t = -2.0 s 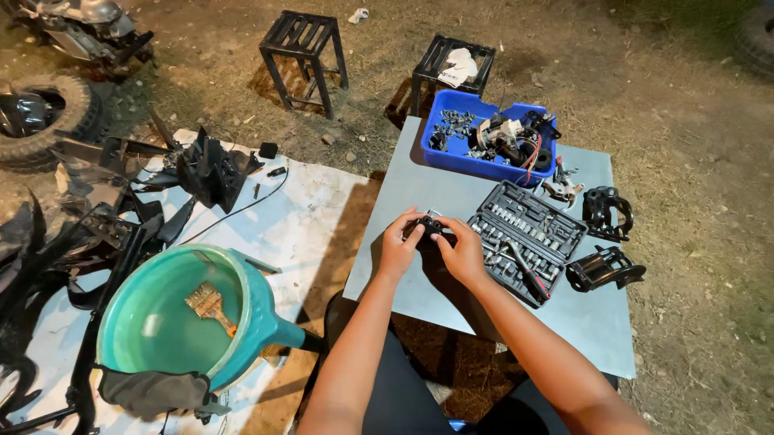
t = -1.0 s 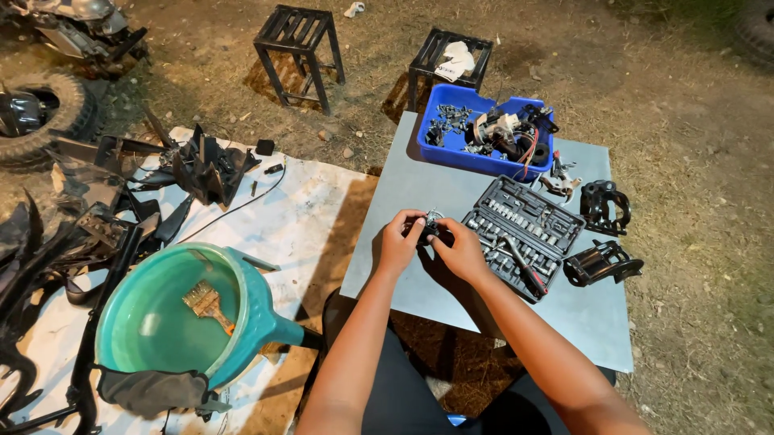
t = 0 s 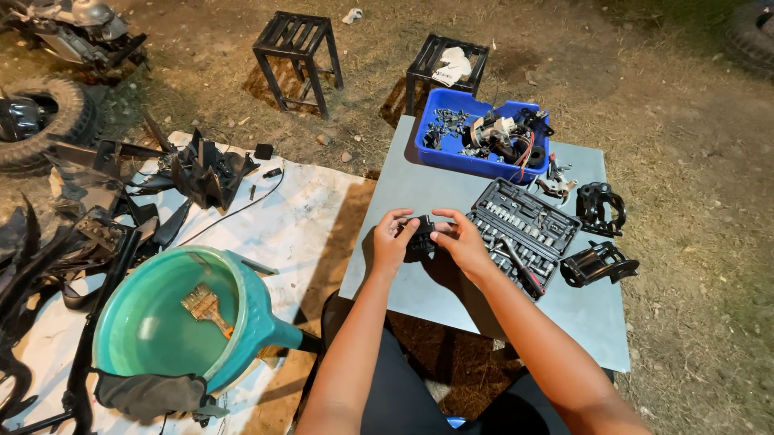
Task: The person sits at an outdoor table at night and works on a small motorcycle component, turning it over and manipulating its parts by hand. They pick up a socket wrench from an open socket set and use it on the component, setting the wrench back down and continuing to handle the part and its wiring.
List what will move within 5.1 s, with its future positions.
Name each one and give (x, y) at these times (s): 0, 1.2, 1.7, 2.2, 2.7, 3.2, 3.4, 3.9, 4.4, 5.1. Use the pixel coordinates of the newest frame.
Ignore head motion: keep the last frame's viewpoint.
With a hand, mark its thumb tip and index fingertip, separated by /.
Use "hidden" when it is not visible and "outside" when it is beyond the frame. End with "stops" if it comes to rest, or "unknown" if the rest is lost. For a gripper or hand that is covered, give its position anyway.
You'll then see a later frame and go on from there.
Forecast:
small black and silver motorcycle component: (421, 238) (427, 239) (432, 246) (432, 244) (435, 243) (438, 245) (442, 247) (442, 245) (439, 241) (436, 241)
left hand: (416, 221)/(411, 212) (416, 224)/(415, 221) (423, 233)/(412, 223) (424, 230)/(425, 226) (426, 232)/(427, 223) (429, 238)/(427, 227) (431, 241)/(431, 228) (424, 233)/(429, 226) (415, 229)/(429, 218) (404, 220)/(424, 213)
right hand: (432, 236)/(432, 213) (443, 227)/(440, 223) (444, 235)/(438, 238) (442, 233)/(431, 242) (453, 229)/(434, 231) (455, 229)/(435, 227) (443, 240)/(438, 229) (440, 245)/(437, 228) (434, 260)/(441, 227) (438, 253)/(440, 221)

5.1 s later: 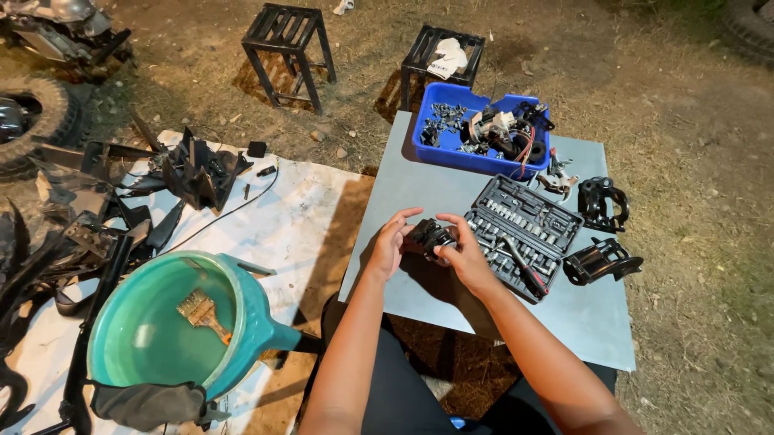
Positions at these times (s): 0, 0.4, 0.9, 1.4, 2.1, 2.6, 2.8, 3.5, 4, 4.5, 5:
small black and silver motorcycle component: (433, 238) (432, 239) (432, 241) (434, 224) (417, 224) (408, 222) (405, 220) (400, 219) (409, 215) stops
black metal bracket: (600, 262) (600, 262) (600, 262) (600, 262) (600, 262) (600, 262) (600, 262) (600, 262) (600, 262) (600, 262) (583, 260)
left hand: (401, 218)/(421, 209) (402, 217)/(422, 209) (402, 217)/(421, 208) (429, 239)/(412, 205) (411, 234)/(388, 213) (409, 242)/(382, 218) (412, 238)/(392, 216) (413, 231)/(396, 228) (452, 201)/(468, 185) (488, 212)/(500, 194) (547, 266)/(546, 275)
right hand: (436, 250)/(437, 218) (434, 247)/(435, 218) (451, 239)/(453, 216) (449, 218)/(452, 201) (432, 214)/(430, 206) (425, 215)/(423, 210) (413, 224)/(417, 214) (420, 217)/(424, 205) (460, 254)/(467, 213) (491, 280)/(505, 235) (619, 235)/(616, 232)

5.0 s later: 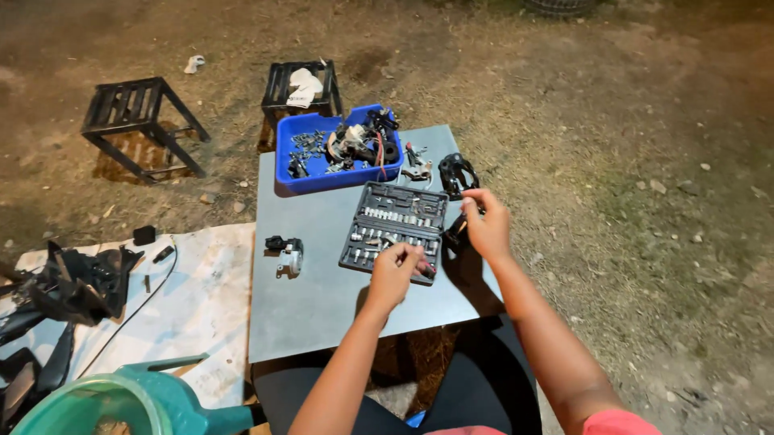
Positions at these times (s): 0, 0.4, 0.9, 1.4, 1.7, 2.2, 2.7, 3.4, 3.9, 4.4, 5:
black metal bracket: (460, 230) (457, 235) (453, 224) (441, 181) (446, 119) (433, 154) (435, 148) (430, 146) stops
left hand: (420, 250)/(424, 257) (444, 253)/(439, 234) (451, 227)/(439, 232) (436, 183)/(428, 188) (374, 172)/(362, 165) (353, 201)/(338, 176) (352, 201)/(339, 174) (351, 207)/(338, 176) (352, 207)/(338, 175) (354, 209)/(340, 178) (352, 214)/(339, 178)
right hand: (463, 202)/(462, 200) (463, 229)/(486, 216) (462, 222)/(473, 204) (464, 190)/(459, 192) (460, 122)/(458, 125) (441, 156)/(445, 161) (442, 155)/(449, 153) (445, 153)/(450, 142) (386, 156)/(380, 144) (383, 137)/(396, 133) (350, 142)/(361, 139)

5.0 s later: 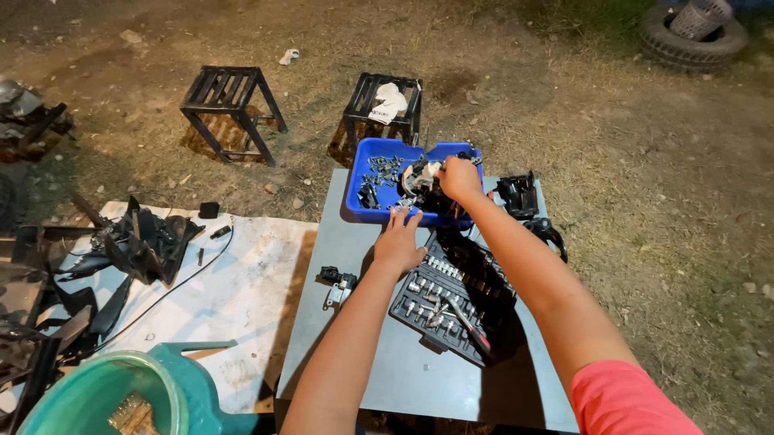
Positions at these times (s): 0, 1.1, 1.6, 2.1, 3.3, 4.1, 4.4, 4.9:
motorcycle switch assembly with wires: (426, 178) (416, 271) (372, 388) (361, 407) (301, 391) (181, 430) outside (288, 403)
left hand: (424, 252)/(419, 211) (362, 256)/(395, 243) (362, 336)/(359, 321) (376, 354)/(359, 326) (285, 328)/(308, 319) (201, 360)/(198, 353) (215, 366)/(205, 355) (272, 364)/(289, 338)
right hand: (436, 173)/(447, 171) (448, 237)/(451, 231) (417, 337)/(419, 326) (414, 343)/(407, 331) (437, 353)/(417, 344) (489, 305)/(480, 294) (496, 272)/(488, 266) (383, 286)/(377, 281)

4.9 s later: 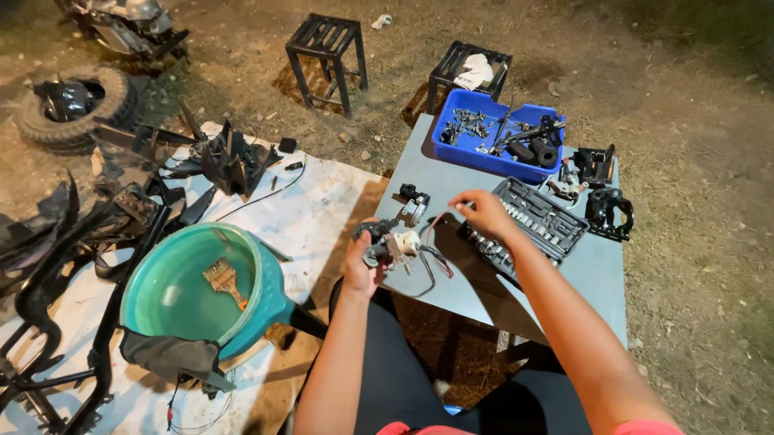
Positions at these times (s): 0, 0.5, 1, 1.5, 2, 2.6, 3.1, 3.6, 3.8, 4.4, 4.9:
motorcycle switch assembly with wires: (388, 243) (393, 242) (404, 238) (423, 237) (440, 240) (439, 249) (438, 249) (438, 250) (434, 248) stops
socket wrench with red and black handle: (539, 258) (539, 258) (539, 258) (539, 258) (541, 227) (492, 224) (474, 228) (470, 227) (467, 225) (466, 220) (471, 219)
left hand: (364, 232)/(377, 222) (369, 233)/(382, 221) (391, 243)/(391, 224) (408, 240)/(404, 220) (435, 249)/(424, 226) (430, 240)/(430, 230) (431, 238)/(433, 233) (427, 234)/(431, 232) (426, 235)/(427, 232) (426, 237)/(423, 233) (431, 238)/(424, 232)
right hand: (456, 208)/(451, 204) (444, 195)/(438, 191) (459, 187)/(450, 183) (513, 223)/(511, 210) (531, 242)/(533, 226) (477, 239)/(470, 224) (469, 243)/(462, 228) (467, 245)/(459, 231) (463, 241)/(458, 226) stops

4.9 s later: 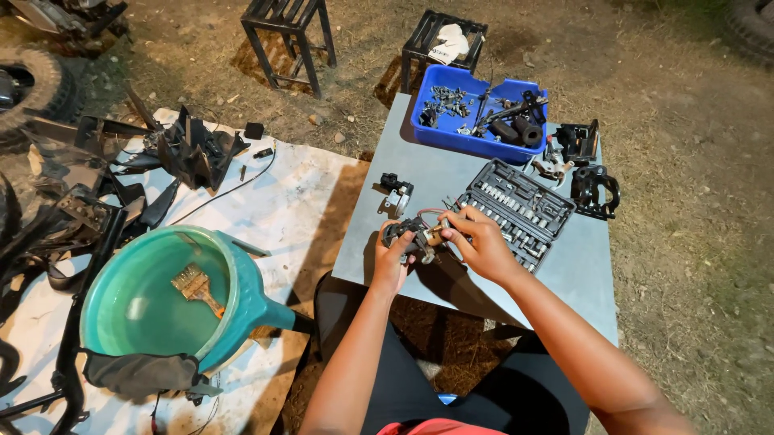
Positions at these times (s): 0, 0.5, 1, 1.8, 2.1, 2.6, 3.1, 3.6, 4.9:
motorcycle switch assembly with wires: (415, 237) (414, 240) (410, 237) (413, 236) (414, 236) (417, 240) (422, 247) (430, 242) (458, 270)
socket wrench with red and black handle: (451, 226) (446, 229) (449, 226) (449, 228) (448, 226) (450, 229) (452, 233) (459, 228) (473, 246)
left hand: (409, 233)/(401, 226) (399, 226)/(412, 222) (391, 222)/(411, 221) (392, 221)/(411, 219) (396, 222)/(417, 217) (401, 225)/(417, 221) (408, 225)/(424, 233) (427, 226)/(422, 229) (451, 233)/(468, 259)
right hand: (445, 233)/(441, 219) (438, 236)/(427, 210) (437, 232)/(444, 225) (446, 229)/(442, 221) (442, 230)/(446, 216) (442, 238)/(436, 219) (450, 240)/(442, 221) (470, 231)/(464, 233) (487, 275)/(487, 256)

